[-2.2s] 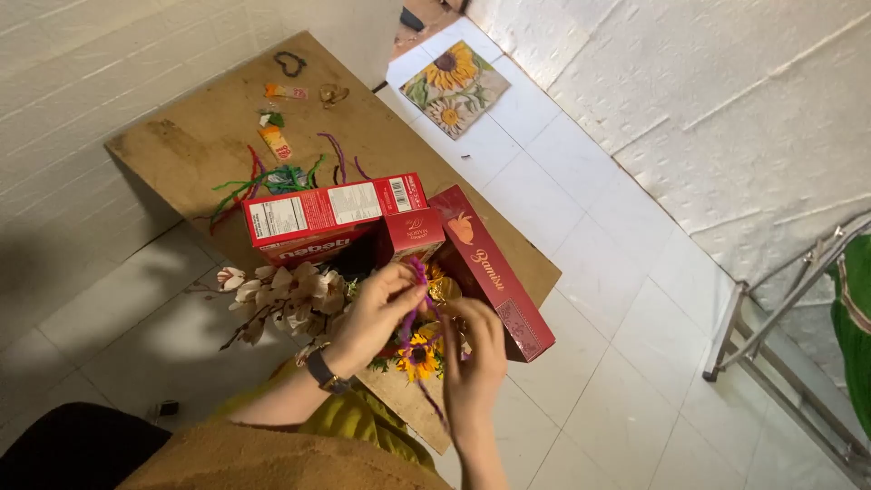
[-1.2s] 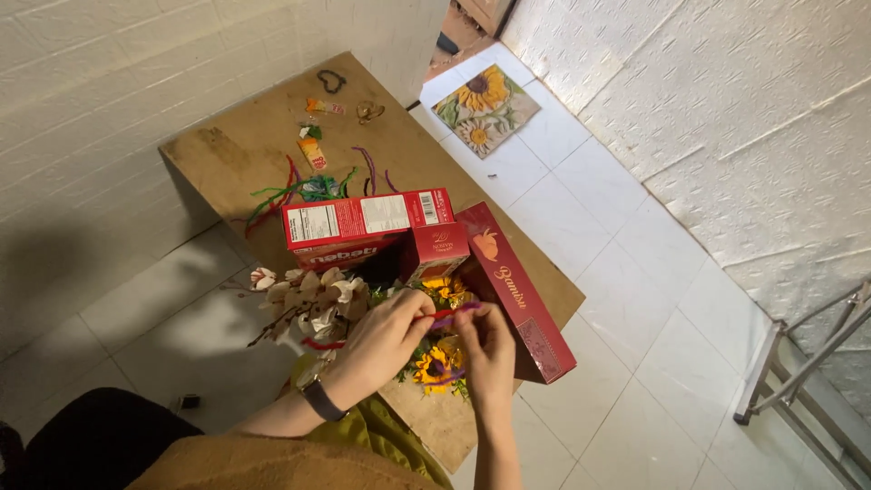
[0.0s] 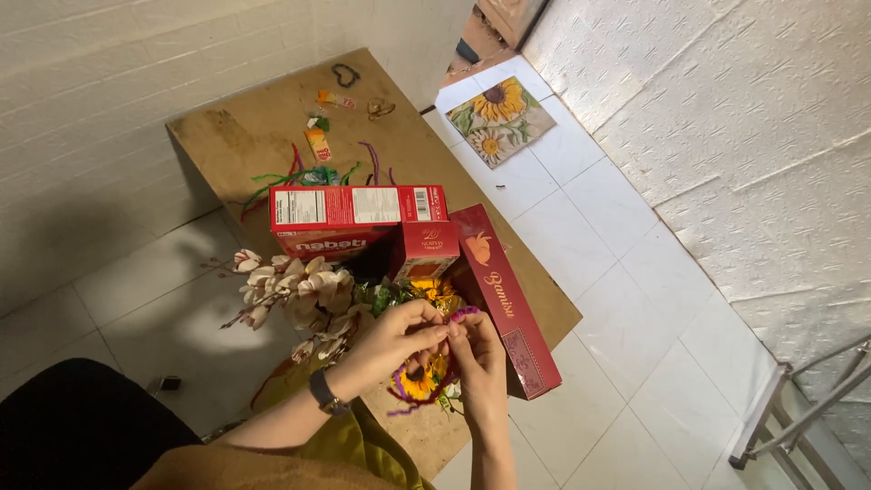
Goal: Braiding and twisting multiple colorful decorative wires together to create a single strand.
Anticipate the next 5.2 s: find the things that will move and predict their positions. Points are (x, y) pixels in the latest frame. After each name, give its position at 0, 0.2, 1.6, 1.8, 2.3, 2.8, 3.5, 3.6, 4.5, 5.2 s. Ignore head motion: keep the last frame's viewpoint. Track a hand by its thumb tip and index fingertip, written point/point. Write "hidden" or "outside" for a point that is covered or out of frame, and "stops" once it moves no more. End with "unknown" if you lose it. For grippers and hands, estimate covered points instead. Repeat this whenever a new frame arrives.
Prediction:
purple and red fuzzy wires: (446, 324) (445, 322) (423, 307) (421, 311) (419, 292) (418, 306) (413, 305) (412, 303) (428, 276) (447, 302)
left hand: (443, 334)/(445, 333) (439, 332)/(440, 330) (412, 317)/(411, 306) (411, 314)/(414, 310) (392, 328)/(389, 332) (399, 300)/(400, 298) (419, 278)/(429, 294) (422, 269)/(435, 263) (425, 284)/(418, 284) (441, 298)/(440, 301)
right hand: (453, 327)/(449, 326) (448, 324)/(443, 322) (422, 319)/(416, 316) (427, 314)/(422, 309) (435, 285)/(430, 279) (432, 298)/(424, 294) (413, 317)/(400, 314) (415, 316)/(400, 312) (421, 286)/(420, 276) (462, 321)/(466, 316)

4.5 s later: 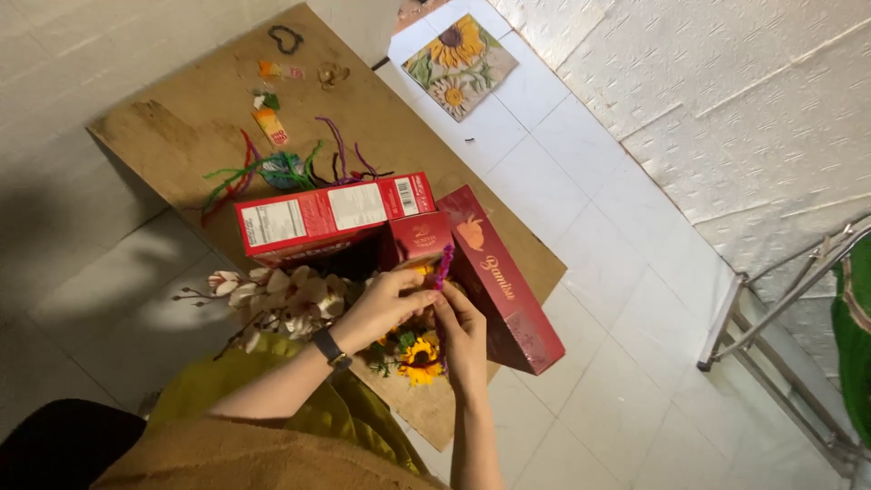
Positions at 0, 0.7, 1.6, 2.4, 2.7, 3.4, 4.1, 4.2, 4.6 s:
purple and red fuzzy wires: (438, 283) (460, 306) (443, 299) (441, 321) (441, 335) (435, 328) (412, 307) (410, 306) (412, 294)
left hand: (437, 293)/(427, 289) (454, 302)/(451, 303) (437, 297)/(441, 298) (428, 332)/(433, 333) (431, 345)/(430, 343) (423, 347)/(426, 348) (398, 313)/(406, 303) (399, 314)/(401, 307) (404, 301)/(408, 303)
right hand: (434, 298)/(430, 283) (479, 326)/(481, 318) (460, 380)/(472, 368) (444, 333)/(438, 326) (441, 349)/(442, 344) (441, 327)/(434, 331) (411, 315)/(406, 309) (413, 315)/(413, 304) (420, 307)/(428, 292)

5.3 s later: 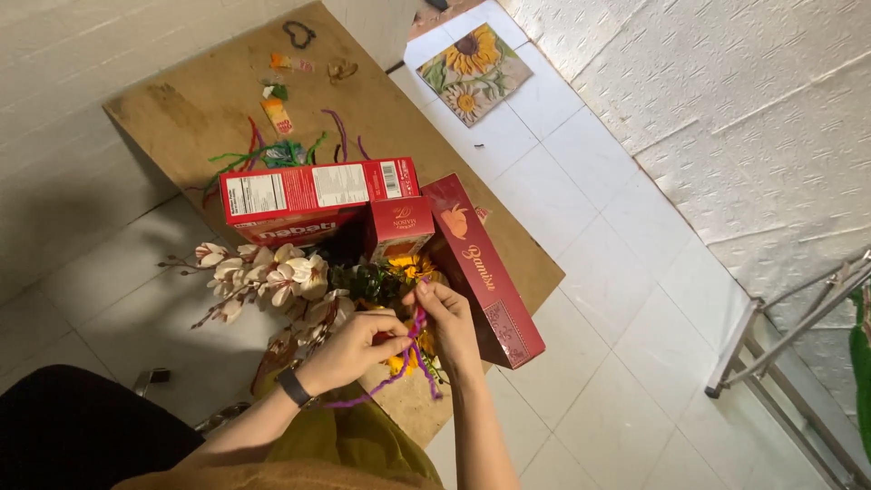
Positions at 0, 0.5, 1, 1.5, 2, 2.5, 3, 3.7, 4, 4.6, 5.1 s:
purple and red fuzzy wires: (415, 331) (396, 318) (400, 285) (411, 285) (417, 286) (404, 290) (397, 310) (419, 318) (415, 319) stops
left hand: (402, 345)/(407, 350) (382, 321)/(387, 326) (387, 293)/(387, 298) (404, 291)/(408, 287) (412, 291)/(418, 280) (399, 298)/(398, 290) (370, 309)/(374, 316) (396, 326)/(389, 298) (406, 330)/(406, 324) (411, 331)/(406, 339) (408, 323)/(409, 330)
right hand: (419, 282)/(407, 300) (429, 292)/(412, 295) (401, 307)/(402, 300) (404, 310)/(414, 284) (404, 304)/(418, 308) (402, 309)/(408, 290) (398, 313)/(402, 310) (431, 320)/(419, 310) (415, 331)/(415, 319) (412, 348)/(426, 322) (417, 346)/(422, 337)

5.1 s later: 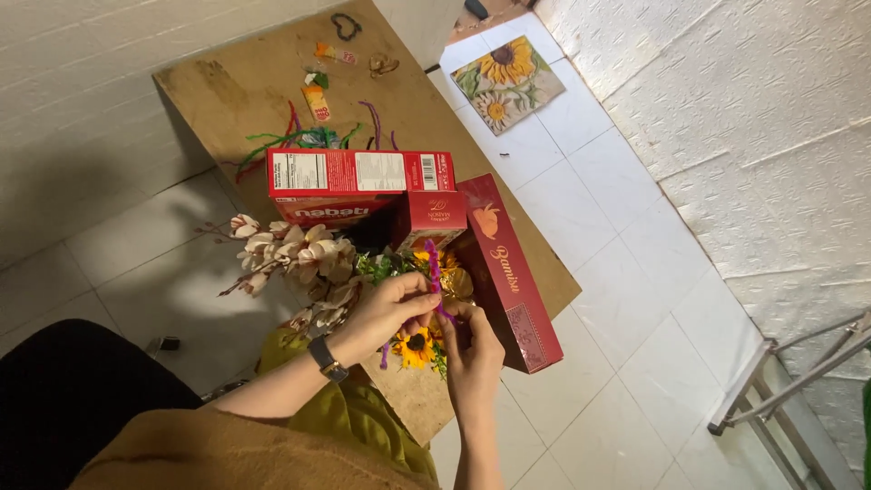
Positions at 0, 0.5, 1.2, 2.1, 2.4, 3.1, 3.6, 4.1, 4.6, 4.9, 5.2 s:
purple and red fuzzy wires: (437, 297) (409, 246) (407, 269) (430, 307) (429, 298) (350, 236) (340, 232) (380, 230) (437, 304) (442, 315) (437, 306)
left hand: (434, 301)/(434, 308) (407, 256)/(406, 258) (397, 289)/(409, 279) (410, 319)/(413, 323) (410, 325)/(412, 330) (351, 234)/(343, 245) (339, 236)/(338, 237) (385, 238)/(386, 237) (428, 317)/(433, 275) (429, 330)/(430, 328) (417, 329)/(419, 329)
right hand: (442, 322)/(448, 314) (413, 279)/(414, 275) (404, 269)/(415, 263) (440, 306)/(444, 308) (440, 289)/(443, 293) (339, 254)/(367, 230) (344, 247)/(350, 243) (370, 276)/(374, 253) (436, 319)/(438, 314) (451, 313)/(448, 315) (444, 306)/(438, 310)

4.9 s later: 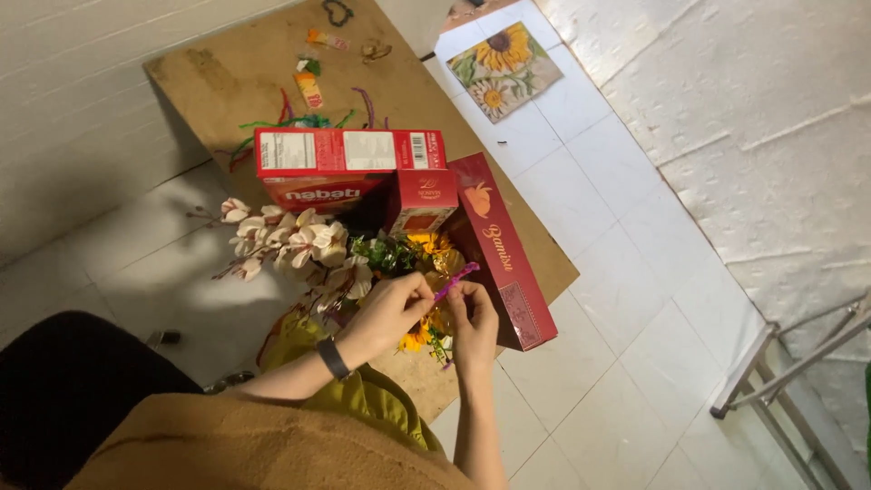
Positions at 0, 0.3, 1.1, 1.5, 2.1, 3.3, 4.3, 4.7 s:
purple and red fuzzy wires: (442, 293) (437, 284) (388, 263) (370, 245) (403, 263) (396, 280) (426, 285) (416, 273)
left hand: (429, 307)/(431, 305) (417, 304)/(419, 305) (384, 273)/(387, 274) (372, 248)/(377, 244) (404, 268)/(405, 270) (391, 280)/(399, 277) (403, 305)/(405, 309) (413, 273)/(412, 274)
right hand: (451, 291)/(448, 294) (444, 284)/(438, 288) (387, 267)/(402, 253) (357, 268)/(366, 259) (401, 275)/(404, 265) (394, 285)/(396, 279) (432, 281)/(427, 285) (418, 274)/(413, 279)

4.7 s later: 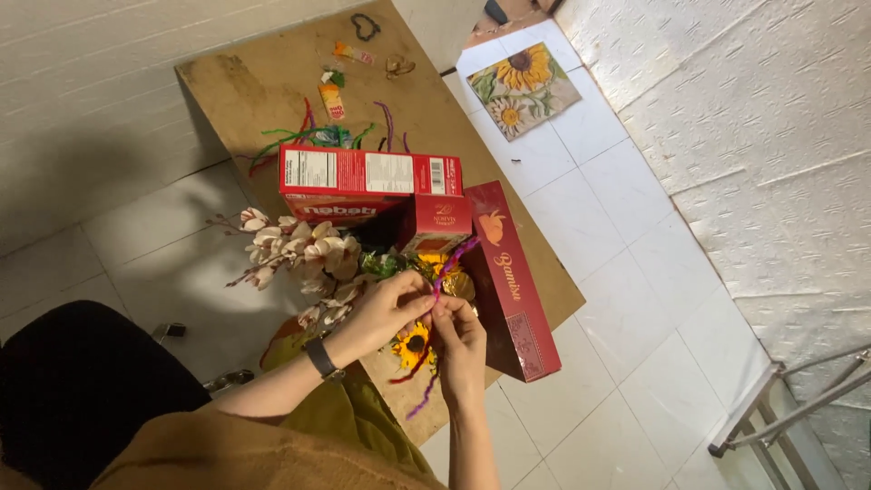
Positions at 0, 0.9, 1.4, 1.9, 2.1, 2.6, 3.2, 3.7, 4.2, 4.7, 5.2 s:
purple and red fuzzy wires: (434, 299) (379, 267) (419, 264) (433, 289) (436, 282) (394, 252) (376, 238) (386, 282) (415, 310) (435, 321) (373, 282)
left hand: (431, 300)/(430, 298) (377, 276)/(378, 280) (418, 275)/(413, 281) (428, 301)/(426, 306) (429, 298)/(421, 305) (384, 255)/(377, 256) (357, 244)/(369, 241) (370, 294)/(382, 273) (404, 337)/(403, 331) (401, 319)/(404, 293) (363, 308)/(348, 245)
right hand: (436, 301)/(431, 305) (376, 285)/(385, 273) (418, 294)/(421, 284) (426, 312)/(436, 313) (421, 312)/(433, 314) (383, 274)/(389, 274) (353, 256)/(353, 255) (384, 292)/(387, 293) (423, 308)/(421, 308) (441, 321)/(439, 320) (367, 289)/(367, 290)

